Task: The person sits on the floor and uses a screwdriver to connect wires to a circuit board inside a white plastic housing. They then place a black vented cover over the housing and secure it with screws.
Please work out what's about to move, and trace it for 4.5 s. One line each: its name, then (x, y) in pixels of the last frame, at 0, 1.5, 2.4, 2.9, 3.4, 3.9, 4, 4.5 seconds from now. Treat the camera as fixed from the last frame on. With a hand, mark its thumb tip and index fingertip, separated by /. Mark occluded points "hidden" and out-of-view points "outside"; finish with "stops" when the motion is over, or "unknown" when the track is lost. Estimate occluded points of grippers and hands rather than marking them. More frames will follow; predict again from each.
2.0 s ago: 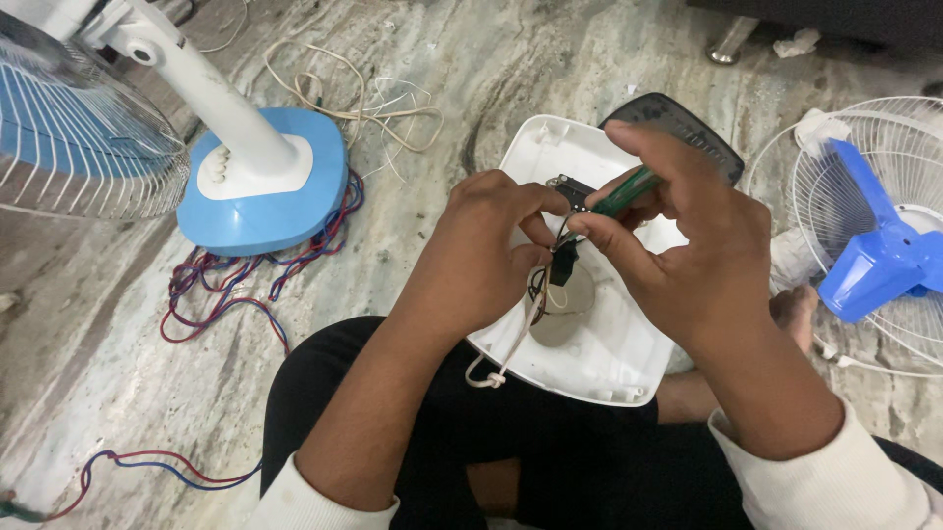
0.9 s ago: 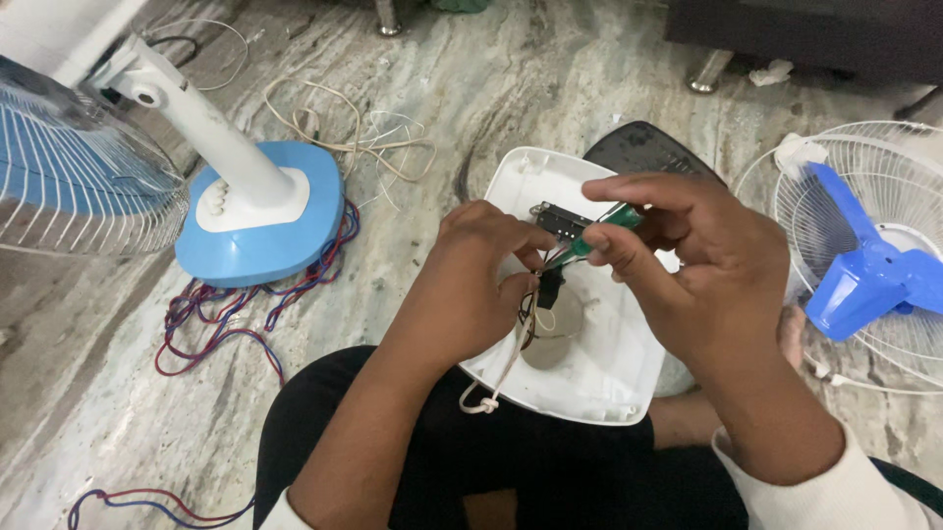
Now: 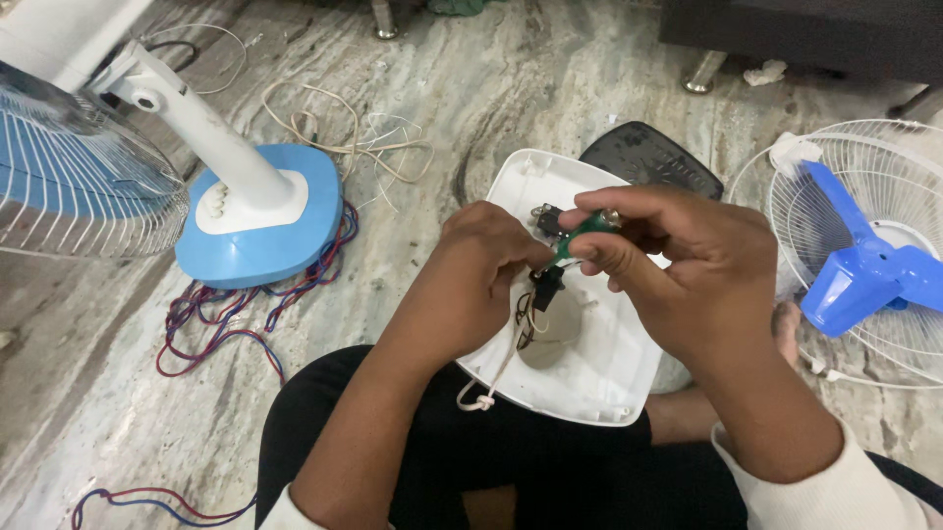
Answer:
green-handled screwdriver: (584, 236) (595, 225) (582, 232) (598, 222) (619, 218) (611, 222) stops
left hand: (508, 274)/(546, 261) (557, 271)/(560, 258) (538, 280)/(549, 256) (544, 283)/(558, 259) (546, 291)/(562, 253) (541, 280)/(557, 254) stops
right hand: (577, 236)/(585, 197) (564, 236)/(591, 211) (578, 245)/(572, 191) (575, 235)/(595, 213) (601, 218)/(630, 203) (597, 235)/(604, 188) stops

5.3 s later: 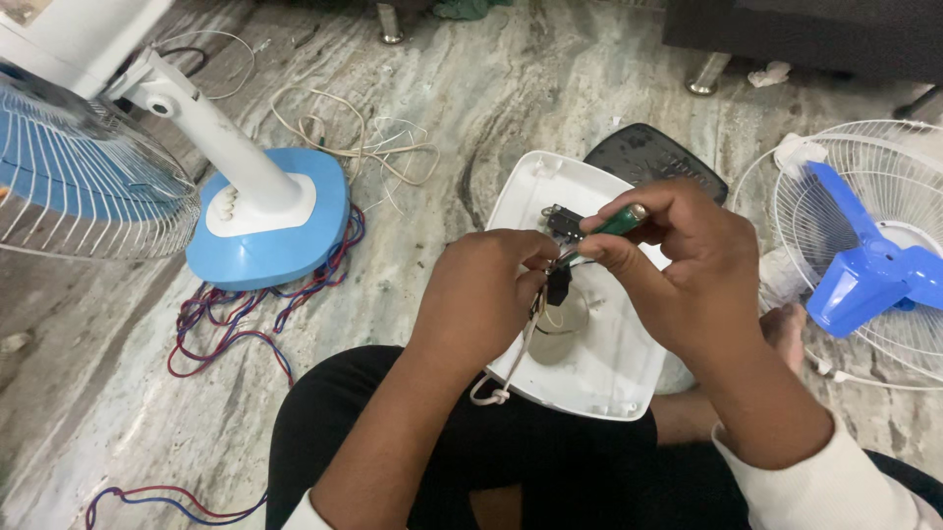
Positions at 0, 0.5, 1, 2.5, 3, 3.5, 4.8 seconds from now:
right hand: (588, 241)/(616, 214) (587, 248)/(602, 213) (589, 245)/(604, 204) (584, 249)/(597, 203) (569, 239)/(596, 220) (567, 249)/(590, 218) (585, 244)/(599, 208)

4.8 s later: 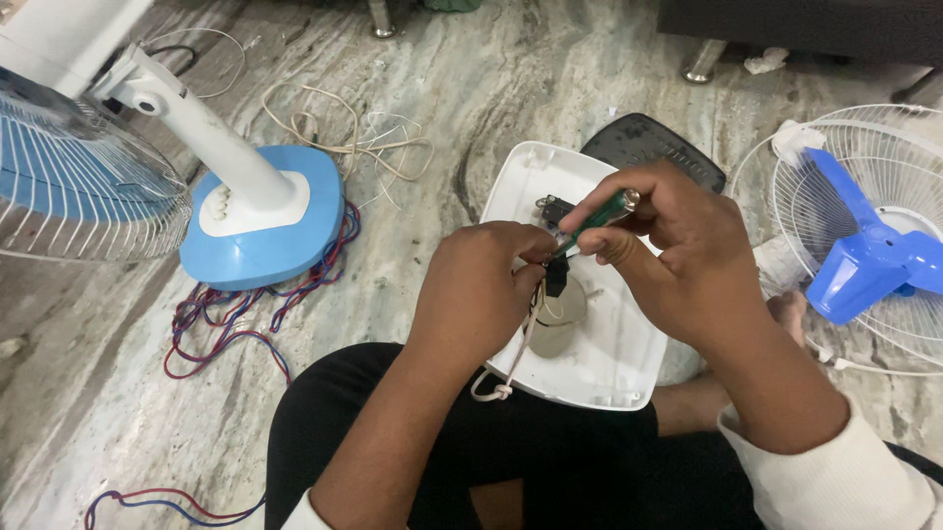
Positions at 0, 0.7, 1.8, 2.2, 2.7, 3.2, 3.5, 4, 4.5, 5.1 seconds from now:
white plastic fan base housing: (572, 278) (584, 289) (586, 287) (586, 286) (580, 284) (574, 281) (575, 282) (574, 284) (578, 283) (590, 292)
left hand: (538, 271)/(552, 246) (548, 279)/(561, 257) (549, 280)/(562, 253) (554, 278)/(560, 256) (547, 279)/(558, 261) (541, 275)/(553, 252) (542, 277)/(553, 255) (539, 277)/(554, 227) (541, 279)/(559, 227) (556, 284)/(577, 238)
right hand: (583, 235)/(597, 198) (577, 219)/(614, 202) (582, 241)/(608, 224) (585, 235)/(585, 206) (594, 244)/(596, 225) (572, 241)/(593, 222) (567, 256)/(587, 227) (601, 249)/(570, 203) (627, 233)/(605, 215) (608, 238)/(611, 214)

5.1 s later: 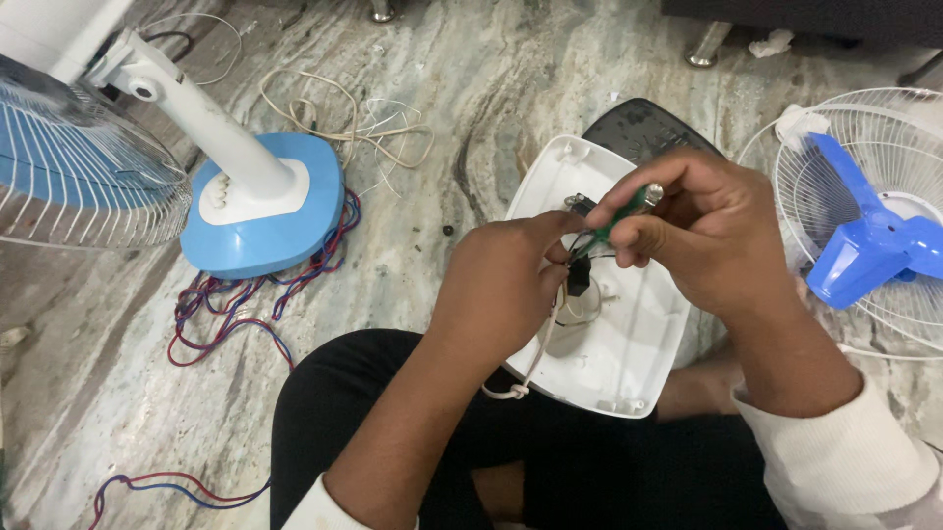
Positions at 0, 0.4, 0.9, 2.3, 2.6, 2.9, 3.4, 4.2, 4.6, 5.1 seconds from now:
white plastic fan base housing: (597, 280) (591, 276) (588, 274) (579, 296) (578, 286) (581, 287) (590, 311) (599, 326) (599, 326) (606, 329)
green-handled screwdriver: (620, 216) (625, 218) (638, 208) (570, 278) (574, 272) (582, 275) (635, 308) (624, 332) (611, 329) (619, 331)
left hand: (562, 272)/(584, 225) (559, 268)/(577, 224) (551, 266)/(570, 214) (547, 279)/(574, 236) (544, 274)/(552, 221) (516, 259)/(527, 241) (544, 283)/(551, 257) (560, 317)/(566, 288) (561, 322)/(564, 286) (568, 321)/(568, 286)
right hand: (617, 225)/(620, 200) (618, 226)/(630, 200) (605, 209)/(630, 199) (637, 312)/(596, 280) (639, 312)/(598, 271) (624, 306)/(600, 275) (622, 326)/(626, 298) (629, 342)/(632, 342) (649, 367)/(640, 341) (653, 363)/(651, 334)

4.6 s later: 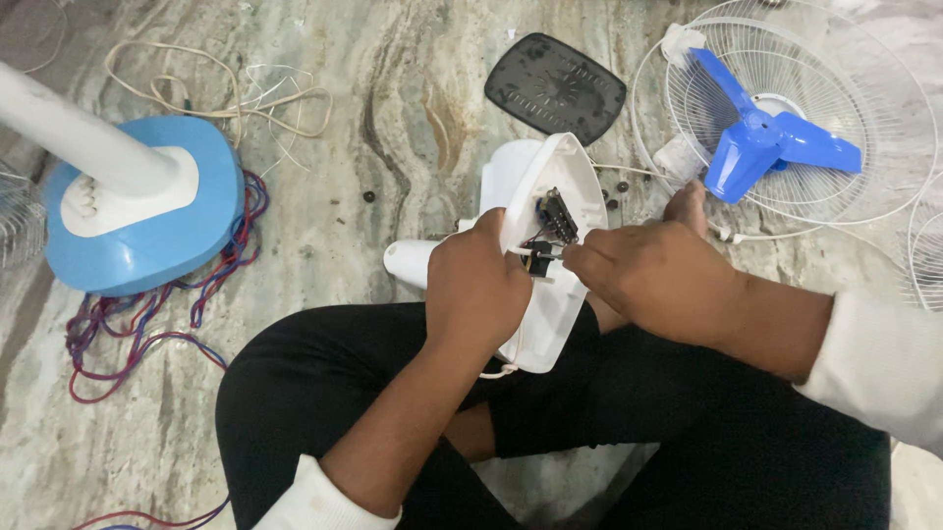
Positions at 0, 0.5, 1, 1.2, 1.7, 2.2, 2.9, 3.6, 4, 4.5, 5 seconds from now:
green-handled screwdriver: (554, 256) (562, 257) (582, 268) (597, 266) (562, 255) (569, 260) (566, 263) (583, 271) (570, 263) (583, 276) (566, 266)
right hand: (594, 283)/(582, 261) (597, 279)/(590, 253) (570, 261)/(578, 280) (591, 272)/(596, 259) (599, 281)/(584, 262) (608, 294)/(592, 269) (574, 272)/(586, 286) (578, 258)/(581, 276) (598, 293)/(589, 269) (577, 264)/(578, 283) (601, 293)/(588, 268)

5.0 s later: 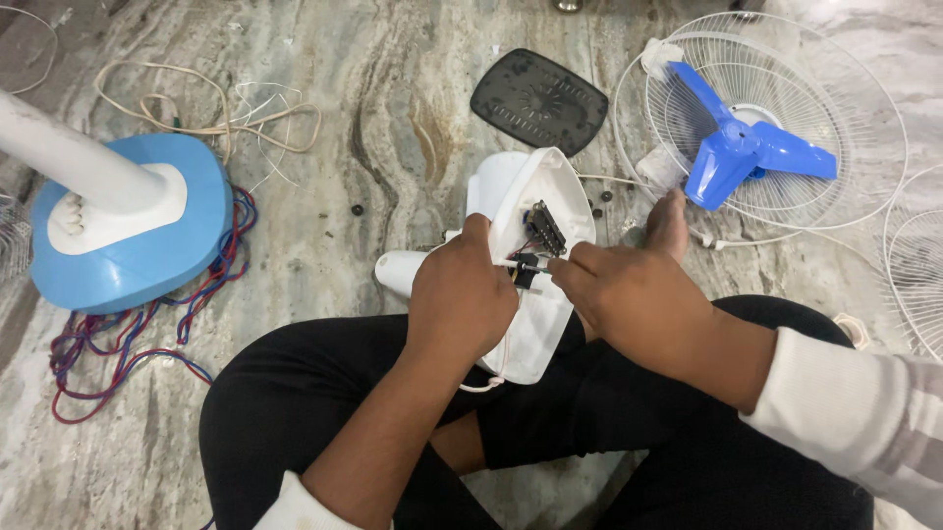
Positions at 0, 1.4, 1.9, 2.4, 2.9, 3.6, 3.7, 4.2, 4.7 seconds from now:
white plastic fan base housing: (530, 266) (520, 265) (523, 262) (523, 260) (520, 263) (503, 225) (481, 205) (443, 157) (431, 131)
green-handled screwdriver: (541, 269) (525, 265) (569, 279) (527, 261) (527, 264) (528, 243) (548, 211) (623, 110) (530, 164)
left hand: (494, 269)/(482, 246) (484, 273)/(477, 245) (487, 267)/(478, 233) (489, 270)/(477, 237) (495, 275)/(481, 237) (443, 249)/(447, 215) (416, 233)/(425, 190) (354, 174)/(368, 161) (360, 150)/(369, 138)
right hand: (575, 295)/(562, 271) (542, 276)/(555, 276) (542, 271)/(540, 283) (579, 295)/(545, 258) (540, 273)/(540, 272) (546, 247)/(551, 246) (564, 209)/(560, 212) (634, 45)/(580, 87) (501, 165)/(486, 162)

